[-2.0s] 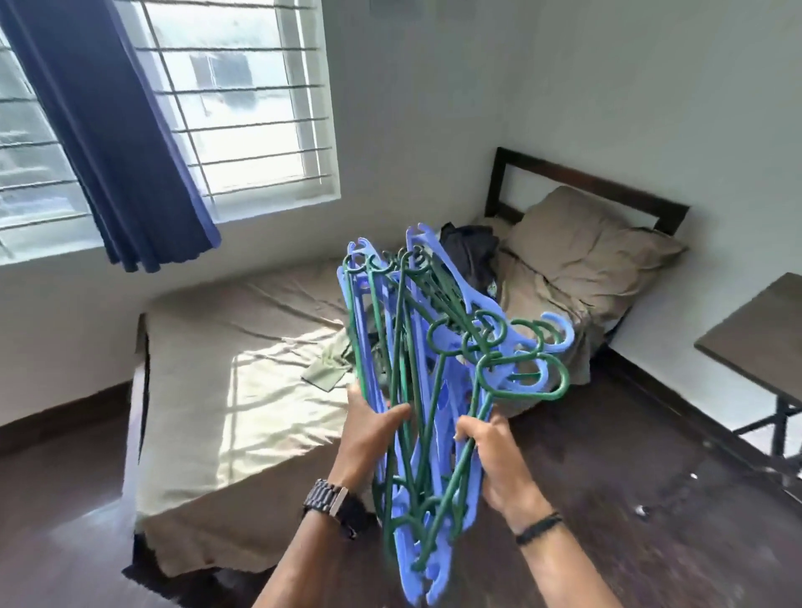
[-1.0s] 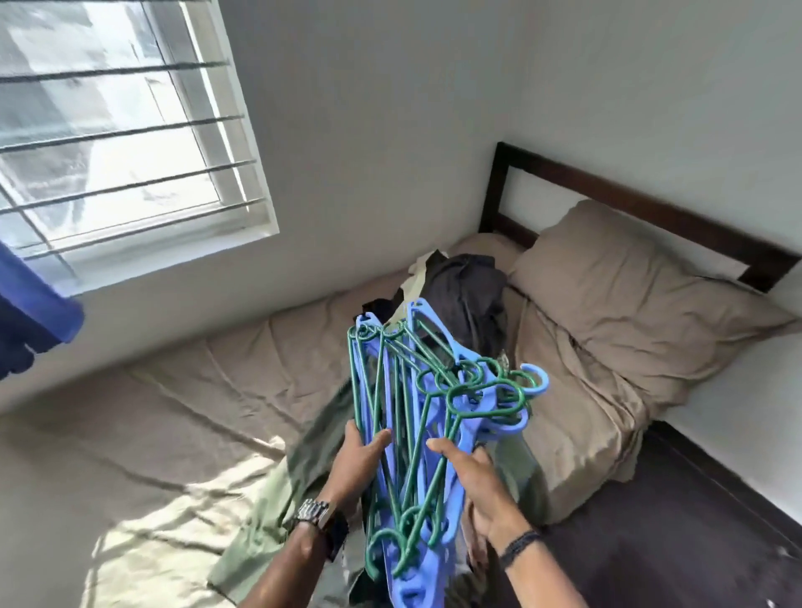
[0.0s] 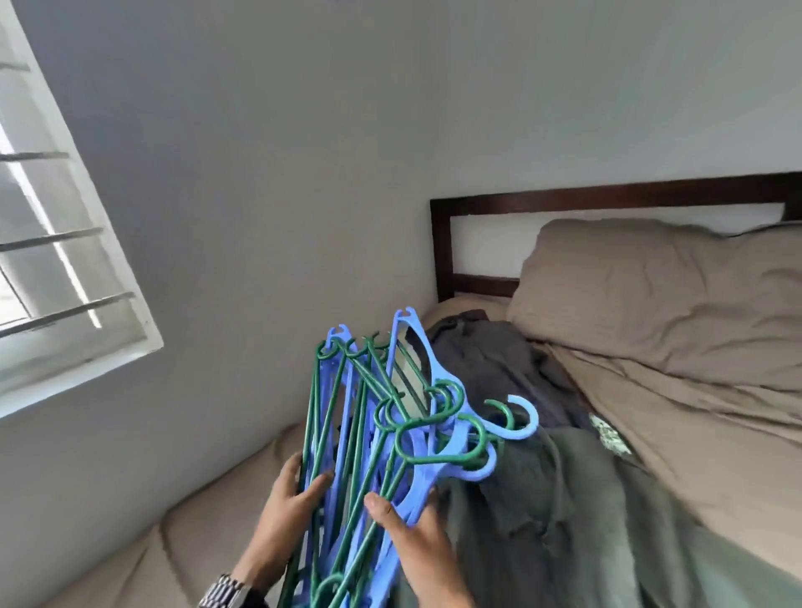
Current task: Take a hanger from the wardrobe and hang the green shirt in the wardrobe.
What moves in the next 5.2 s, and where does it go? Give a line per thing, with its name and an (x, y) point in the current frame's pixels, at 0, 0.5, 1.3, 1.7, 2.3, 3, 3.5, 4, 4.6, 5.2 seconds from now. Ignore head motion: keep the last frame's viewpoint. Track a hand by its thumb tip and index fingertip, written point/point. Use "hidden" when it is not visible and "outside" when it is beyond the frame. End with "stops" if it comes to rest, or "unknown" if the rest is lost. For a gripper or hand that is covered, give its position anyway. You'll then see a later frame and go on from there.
bunch of blue and green hangers: (382, 458) (309, 477) (319, 468) stops
green plastic hanger: hidden hidden (313, 518) (395, 453) (640, 444) (486, 432) (475, 432) (472, 436) (480, 422) (515, 396)
green button-up shirt: (589, 533) (589, 533) (589, 533) (589, 533) (579, 584) (538, 574) (563, 596) (570, 592) (578, 579) (571, 561)
left hand: (337, 473)/(321, 451) (286, 487)/(276, 464) (284, 498)/(281, 485) (372, 468)/(355, 454) (466, 475)/(475, 452) (470, 430)/(447, 424) (452, 431)/(457, 425) (459, 447)/(448, 445) (474, 433)/(452, 435) (513, 400)/(501, 393)
right hand: (365, 497)/(407, 457) (299, 507)/(314, 505) (340, 529)/(339, 498) (428, 434)/(437, 429) (630, 388)/(651, 423) (475, 407)/(497, 431) (578, 491)/(583, 497) (583, 477)/(582, 482) (595, 407)/(588, 405) (533, 468)/(537, 436)

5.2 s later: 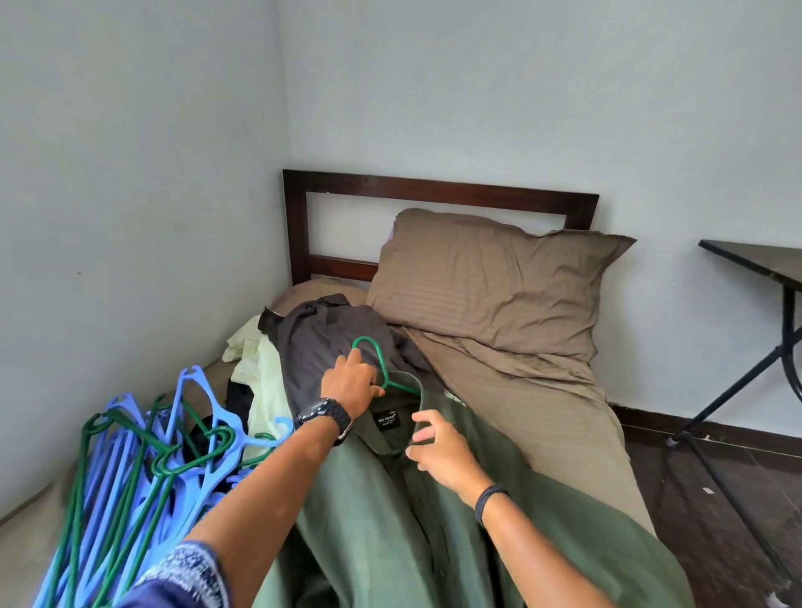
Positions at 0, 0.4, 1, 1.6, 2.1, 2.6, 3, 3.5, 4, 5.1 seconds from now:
green button-up shirt: (432, 527) (426, 536) (419, 551) (424, 562) (423, 560) (424, 557) (420, 554) (423, 551) (422, 529) (418, 512)
left hand: (383, 387)/(371, 381) (375, 417)/(366, 402) (375, 421)/(372, 415) (394, 495)/(393, 492) (399, 500)/(400, 499) (398, 495)/(401, 495) (406, 483)/(408, 493) (398, 486)/(394, 478) (376, 462)/(383, 448) (399, 441)/(390, 444)
right hand: (406, 453)/(407, 420) (423, 479)/(409, 466) (413, 488)/(419, 477) (425, 506)/(420, 492) (410, 494)/(405, 499) (415, 495)/(403, 499) (405, 494)/(409, 496) (422, 485)/(415, 481) (404, 464)/(388, 428) (415, 450)/(422, 435)

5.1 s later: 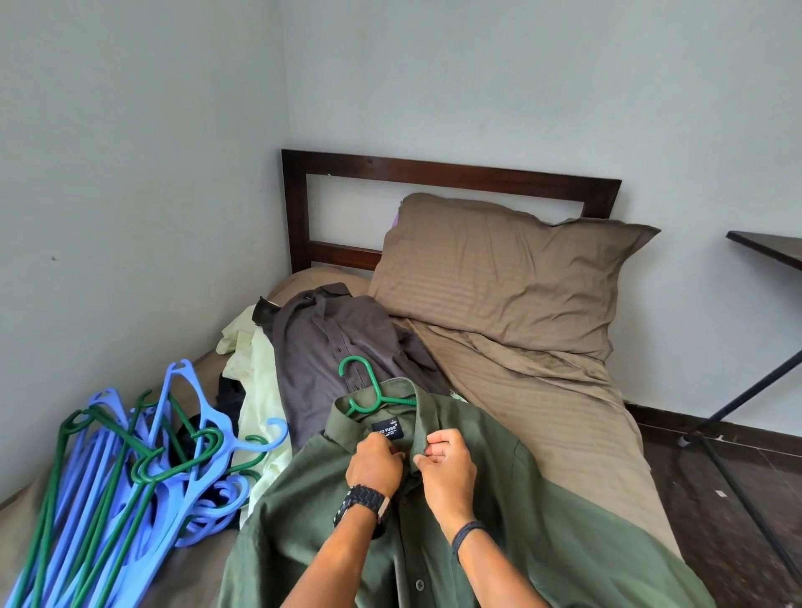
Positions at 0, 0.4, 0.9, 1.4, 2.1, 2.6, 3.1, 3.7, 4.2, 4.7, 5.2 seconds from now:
green plastic hanger: (377, 399) (377, 399) (377, 399) (377, 399) (377, 399) (377, 399) (377, 399) (377, 399) (379, 404) (407, 382) (558, 343)
green button-up shirt: (420, 520) (415, 522) (415, 520) (417, 519) (419, 520) (421, 518) (421, 517) (420, 508) (408, 492) (421, 500) (530, 528)
left hand: (401, 448)/(391, 450) (394, 450)/(401, 457) (391, 443)/(399, 450) (399, 442)/(408, 444) (398, 437)/(412, 447) (396, 444)/(410, 458) (414, 445)/(415, 449) (384, 451)/(392, 434) (362, 418)/(347, 421) (382, 390)/(374, 383) (506, 348)/(502, 334)
right hand: (418, 459)/(426, 443) (405, 454)/(416, 433) (404, 450)/(414, 429) (414, 447)/(424, 430) (413, 443)/(430, 424) (412, 444)/(424, 432) (427, 438)/(431, 428) (429, 448)/(406, 446) (397, 408)/(414, 370) (449, 420)/(441, 379) (593, 365)/(609, 372)

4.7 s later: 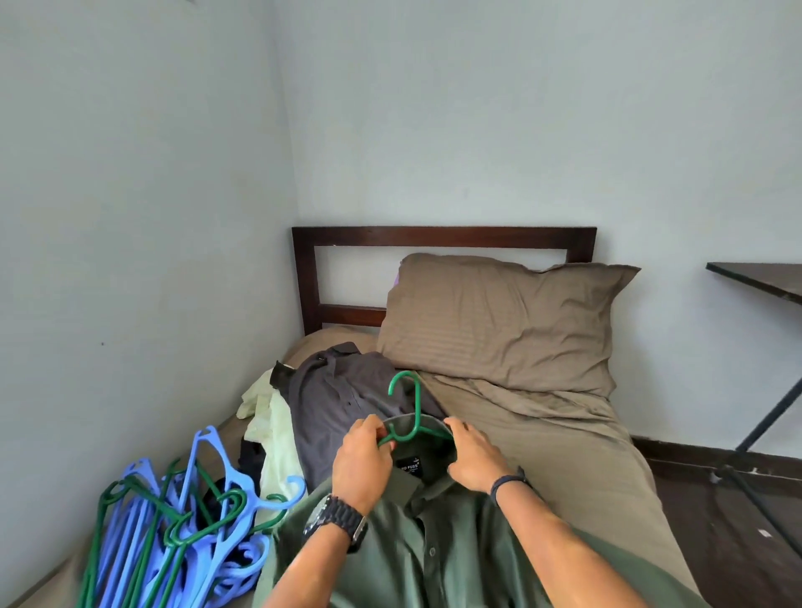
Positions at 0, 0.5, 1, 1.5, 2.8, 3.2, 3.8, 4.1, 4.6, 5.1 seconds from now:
green plastic hanger: (411, 430) (523, 385) outside outside outside outside hidden hidden hidden hidden
green button-up shirt: (432, 545) (521, 554) outside outside outside outside outside hidden hidden hidden
left hand: (389, 439)/(382, 433) (481, 392)/(477, 380) outside (800, 320)/(777, 320) outside outside outside outside unknown
right hand: (454, 464)/(444, 425) (560, 401)/(577, 406) outside outside outside outside unknown

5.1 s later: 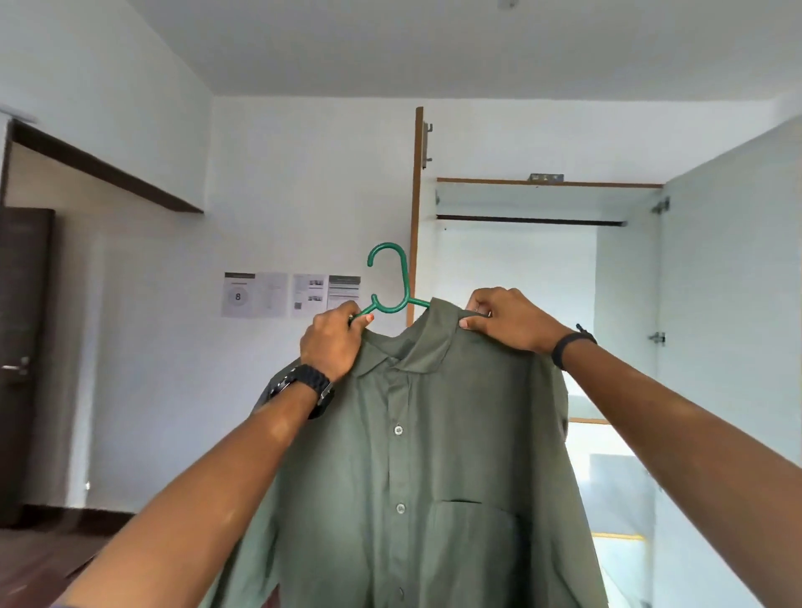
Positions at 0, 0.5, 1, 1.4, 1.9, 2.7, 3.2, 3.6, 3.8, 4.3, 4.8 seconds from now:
green plastic hanger: (400, 303) (529, 305) (564, 299) (577, 276) (591, 279) (600, 264) (612, 249) stops
green button-up shirt: (414, 470) (543, 426) (574, 393) (577, 354) (602, 341) (621, 305) (632, 286) (635, 288) (637, 293) (642, 302) (631, 323)
left hand: (369, 312)/(361, 318) (505, 310)/(499, 309) (544, 301)/(538, 298) (558, 275)/(551, 275) (573, 278)/(570, 274) (600, 286)/(596, 278) (614, 276)/(611, 270) (616, 275)/(617, 275) (619, 277)/(620, 276) (627, 286)/(627, 279) (625, 315)/(627, 306)
right hand: (460, 322)/(468, 324) (569, 323)/(580, 326) (593, 315)/(602, 317) (612, 297)/(616, 301) (623, 286)/(626, 294) (625, 261)/(626, 267) (635, 247)/(635, 246) (629, 248)/(630, 243) (627, 255)/(639, 249) (632, 270)/(647, 262) (628, 306)/(643, 297)

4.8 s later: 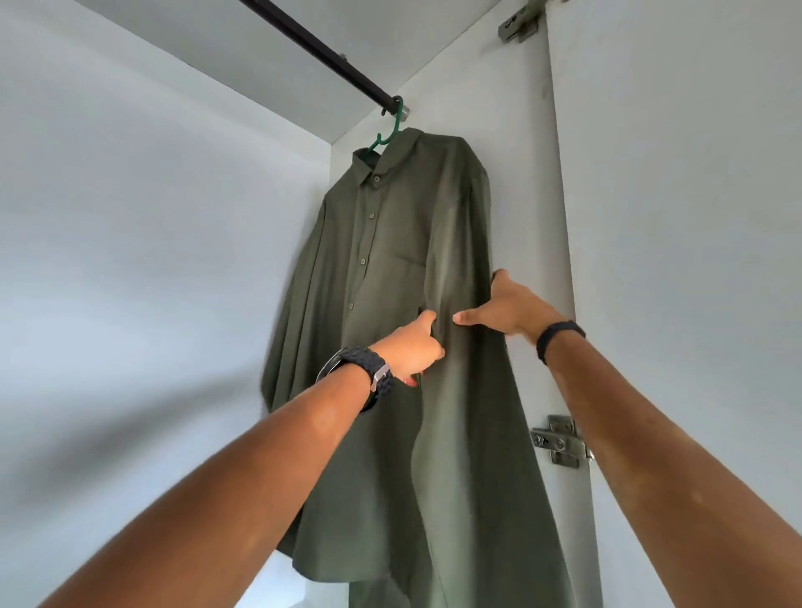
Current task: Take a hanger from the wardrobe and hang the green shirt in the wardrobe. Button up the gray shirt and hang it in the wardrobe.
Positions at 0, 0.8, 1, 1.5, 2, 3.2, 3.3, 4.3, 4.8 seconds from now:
left hand: (438, 354)/(434, 322) outside unknown
right hand: (453, 318)/(487, 287) outside unknown

